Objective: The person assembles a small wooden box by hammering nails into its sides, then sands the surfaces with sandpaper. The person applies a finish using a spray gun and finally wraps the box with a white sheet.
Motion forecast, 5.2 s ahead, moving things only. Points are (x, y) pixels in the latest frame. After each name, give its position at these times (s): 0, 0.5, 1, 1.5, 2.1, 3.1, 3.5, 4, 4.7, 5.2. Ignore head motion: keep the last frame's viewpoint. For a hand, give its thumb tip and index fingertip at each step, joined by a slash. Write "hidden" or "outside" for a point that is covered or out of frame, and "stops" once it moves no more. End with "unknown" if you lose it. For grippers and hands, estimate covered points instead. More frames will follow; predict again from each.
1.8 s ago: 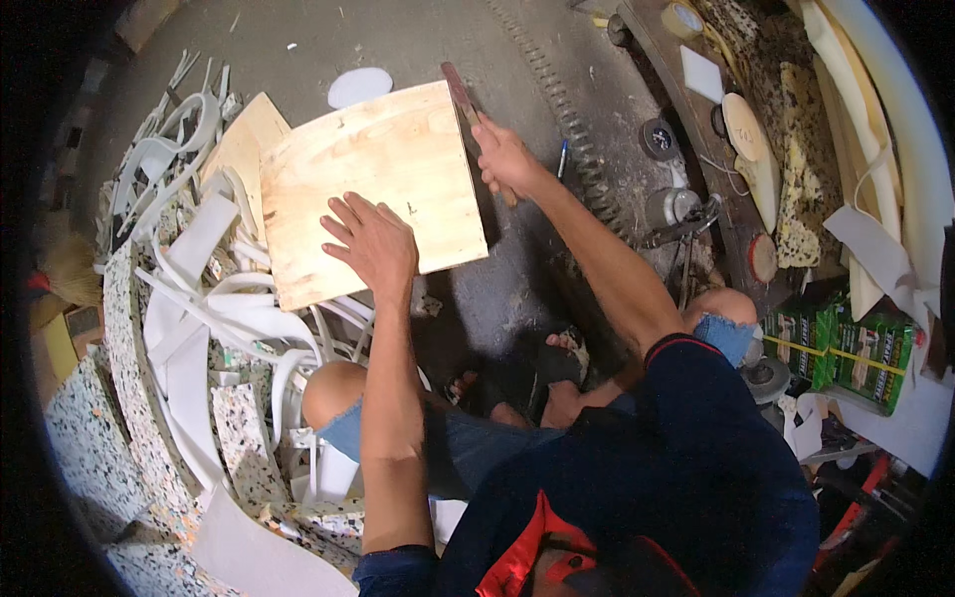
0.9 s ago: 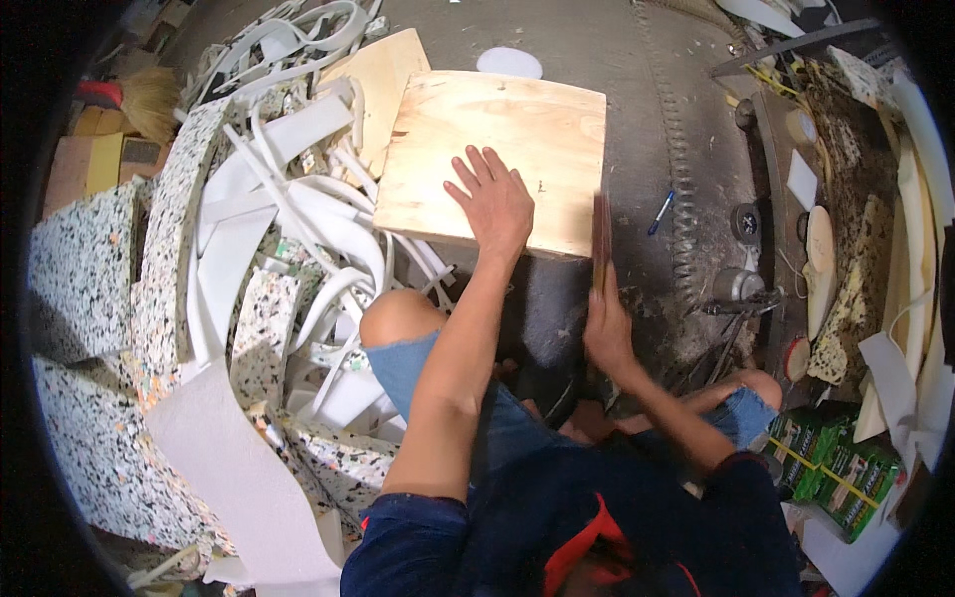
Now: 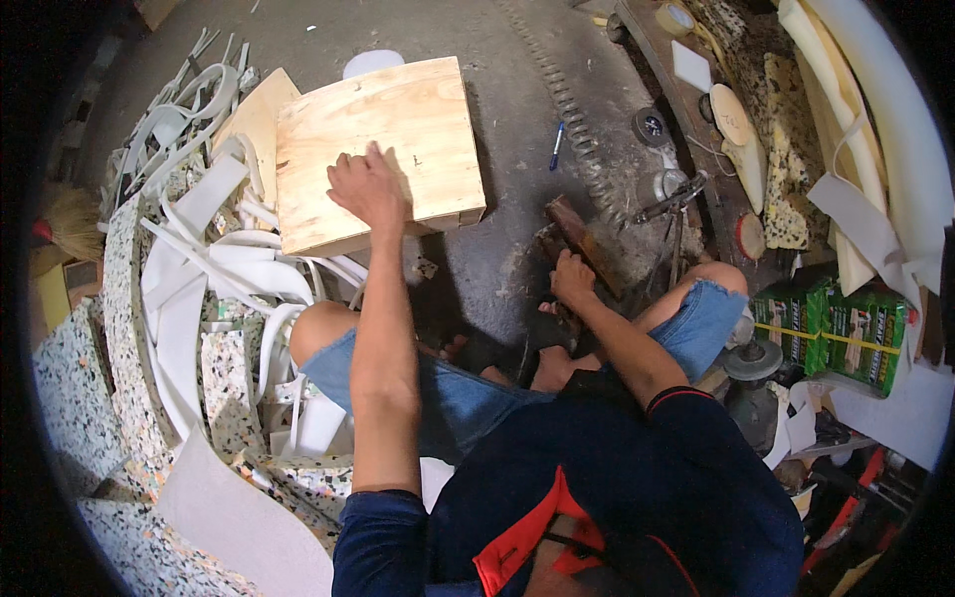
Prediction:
plywood box: (382, 155) (379, 149) (377, 150) (371, 158) (363, 162) (369, 190) (379, 193) (373, 186) (392, 137) (397, 116)
claw hammer with wooden handle: (558, 266) (523, 99) (529, 31) (508, 31) (303, 77) (279, 192) (254, 220) (270, 154) (601, 127) (575, 119)
left hand: (380, 145)/(369, 159) (419, 146)/(377, 136) (414, 147)/(377, 138) (423, 146)/(383, 135) (425, 145)/(391, 135) (387, 143)/(358, 125) (420, 125)/(385, 117) (439, 152)/(398, 129) (465, 148)/(438, 122) (427, 137)/(423, 80)
right hand: (554, 273)/(566, 263) (520, 97)/(515, 91) (507, 32)/(506, 11) (499, 35)/(483, 21) (289, 68)/(275, 68) (276, 205)/(247, 233) (251, 221)/(230, 244) (309, 160)/(268, 156) (598, 159)/(604, 125) (566, 156)/(577, 124)

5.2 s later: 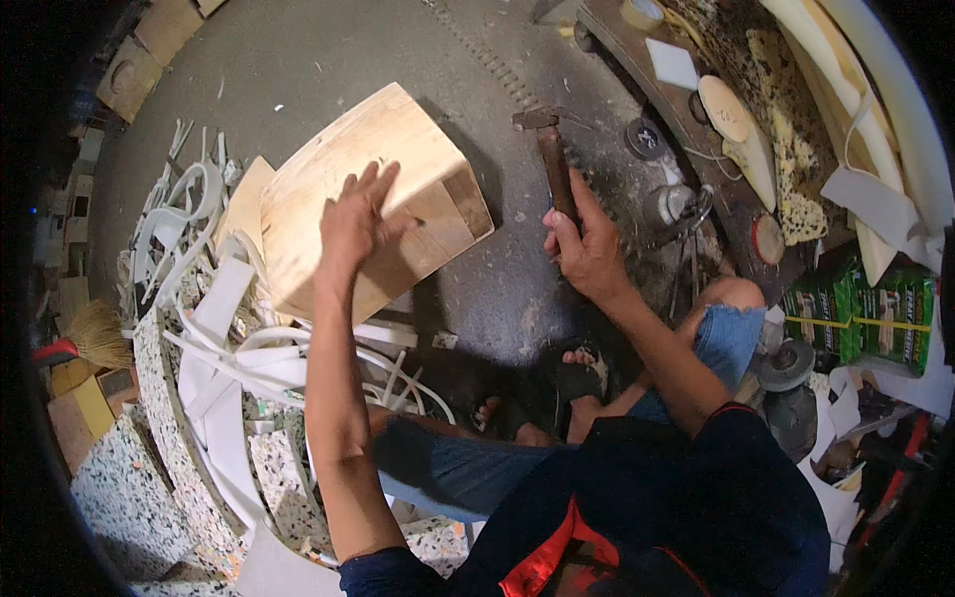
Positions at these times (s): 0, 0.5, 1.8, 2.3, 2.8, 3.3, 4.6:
plywood box: (376, 209) (354, 195) (350, 194) (354, 196) (363, 184) (389, 168) (391, 173)
claw hammer with wooden handle: (558, 176) (516, 85) (512, 126) (495, 211) (505, 169) (566, 163) (556, 162)
left hand: (412, 224)/(392, 164) (391, 164)/(349, 132) (388, 161)/(347, 129) (341, 189)/(299, 192) (317, 159)/(287, 160) (360, 133)/(312, 132) (364, 127)/(317, 117)
right hand: (556, 222)/(561, 180) (513, 130)/(527, 75) (503, 142)/(504, 115) (484, 194)/(483, 194) (484, 165)/(484, 158) (564, 172)/(569, 137) (549, 183)/(559, 129)

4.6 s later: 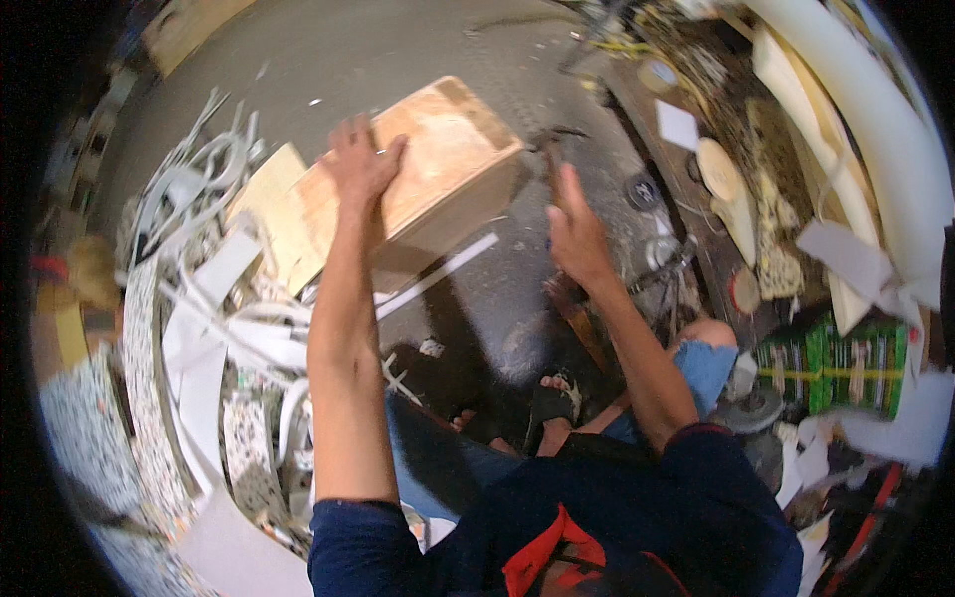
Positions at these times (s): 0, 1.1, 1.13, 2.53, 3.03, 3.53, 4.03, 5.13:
plywood box: (415, 182) (399, 193) (399, 192) (412, 190) (417, 176) (399, 186) (391, 210) hidden
wooden sanding stick with reddish sandpaper: (583, 325) (583, 325) (583, 325) (583, 325) (576, 315) (566, 237) (525, 244) (496, 160)
claw hammer with wooden handle: (563, 194) (348, 343) (349, 350) (501, 372) (501, 379) stops
left hand: (400, 135)/(359, 117) (340, 227)/(305, 191) (341, 228)/(306, 192) (331, 208)/(308, 195) (397, 204)/(357, 181) (343, 198)/(327, 172) (362, 206)/(333, 182) unknown
right hand: (554, 212)/(569, 167) (407, 342)/(352, 326) (407, 347)/(352, 332) (512, 380)/(509, 364) (566, 336)/(585, 307) (554, 254)/(565, 231) (546, 275)/(535, 235) (499, 180)/(493, 147)

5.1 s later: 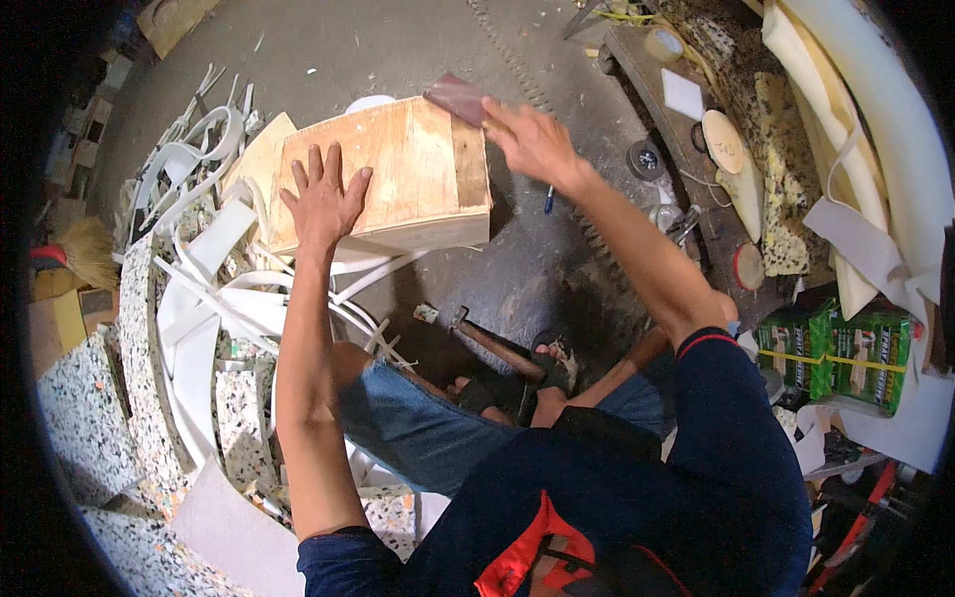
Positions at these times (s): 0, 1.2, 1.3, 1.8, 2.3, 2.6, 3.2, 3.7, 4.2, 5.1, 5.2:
wooden sanding stick with reddish sandpaper: (489, 116) (496, 107) (496, 110) (503, 151) (512, 233) (499, 142) (525, 233) (525, 228) (534, 169) (550, 256) (508, 226)
right hand: (495, 140)/(489, 106) (501, 133)/(503, 98) (498, 135)/(500, 97) (509, 175)/(512, 137) (509, 254)/(517, 210) (499, 169)/(506, 131) (517, 258)/(519, 213) (523, 251)/(517, 213) (536, 194)/(540, 152) (544, 277)/(562, 233) (513, 245)/(536, 203)

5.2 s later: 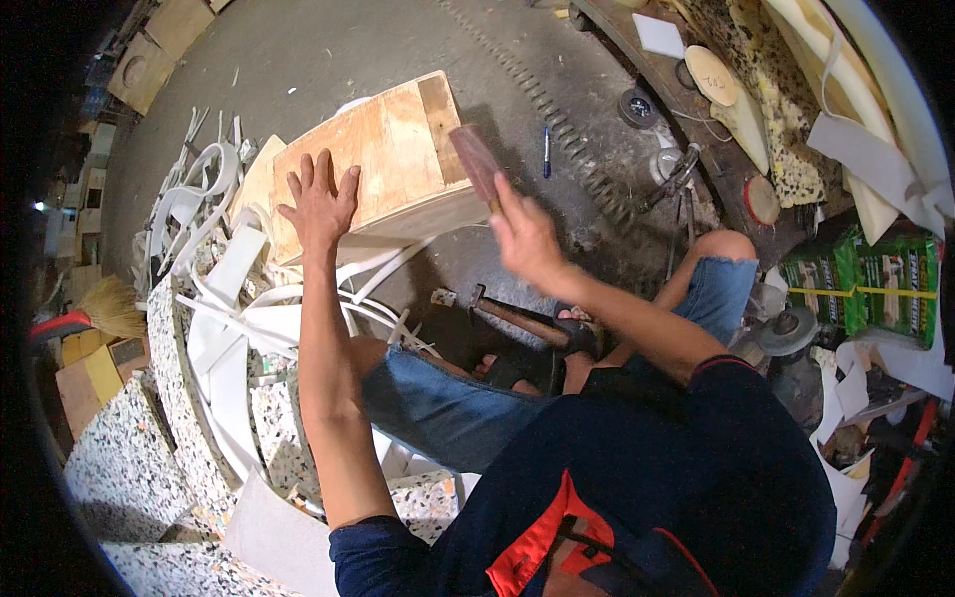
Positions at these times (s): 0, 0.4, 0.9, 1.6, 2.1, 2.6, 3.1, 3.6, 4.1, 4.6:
plywood box: (379, 167) (379, 168) (373, 171) (373, 175) (376, 175) (374, 172) (364, 185) (365, 147) (369, 137) (367, 139)
wooden sanding stick with reddish sandpaper: (495, 194) (540, 233) (475, 57) (445, 156) (455, 183) (481, 236) (533, 233) (459, 113) (436, 84) (420, 19)
left hand: (356, 172)/(322, 153) (357, 172)/(324, 154) (356, 171)/(326, 154) (355, 170)/(328, 154) (353, 170)/(325, 154) (351, 169)/(323, 154) (400, 186)/(366, 160) (383, 63)/(374, 79) (371, 46)/(366, 77) (373, 51)/(361, 87)
right hand: (508, 213)/(523, 167) (554, 272)/(554, 224) (496, 71)/(495, 41) (523, 168)/(482, 136) (504, 201)/(493, 155) (498, 245)/(507, 200) (547, 216)/(550, 204) (514, 140)/(513, 92) (491, 115)/(472, 88) (460, 41)/(450, 3)

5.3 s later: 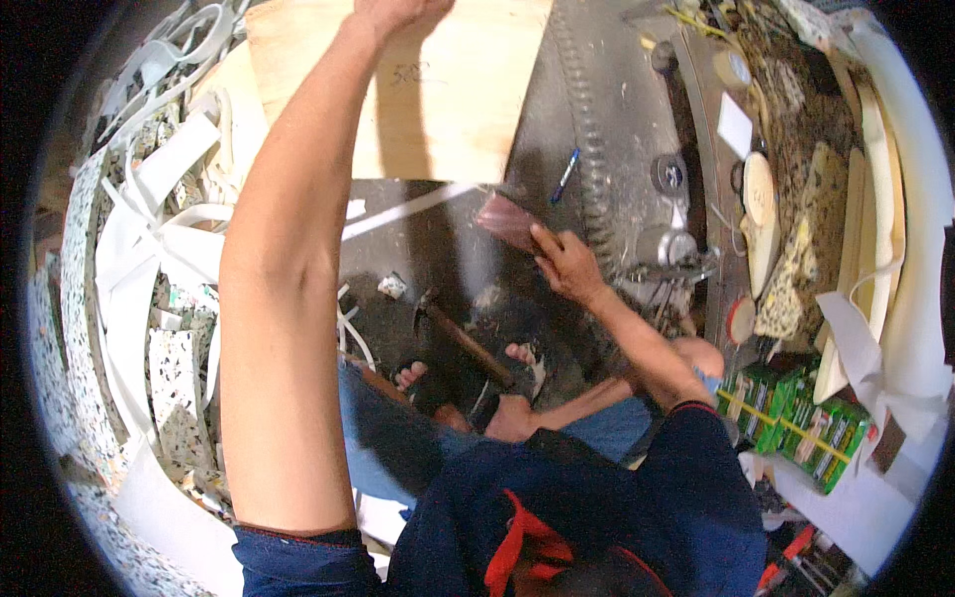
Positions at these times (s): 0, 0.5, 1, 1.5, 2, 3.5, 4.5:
plywood box: (400, 78) (389, 86) (390, 89) (368, 89) (325, 92) (347, 77) (353, 88)
wooden sanding stick with reddish sandpaper: (534, 239) (510, 289) (510, 289) (510, 289) (510, 289) (484, 149) (543, 57)
left hand: outside outside (486, 10)/(448, 7) (471, 54)/(428, 11) (216, 127)/(207, 136) (376, 0)/outside (408, 67)/(379, 9)
right hand: (539, 264)/(532, 231) (467, 184)/(460, 191) (447, 285)/(431, 262) (496, 178)/(490, 178) (438, 6)/outside (450, 129)/(502, 94) (521, 124)/(539, 80)

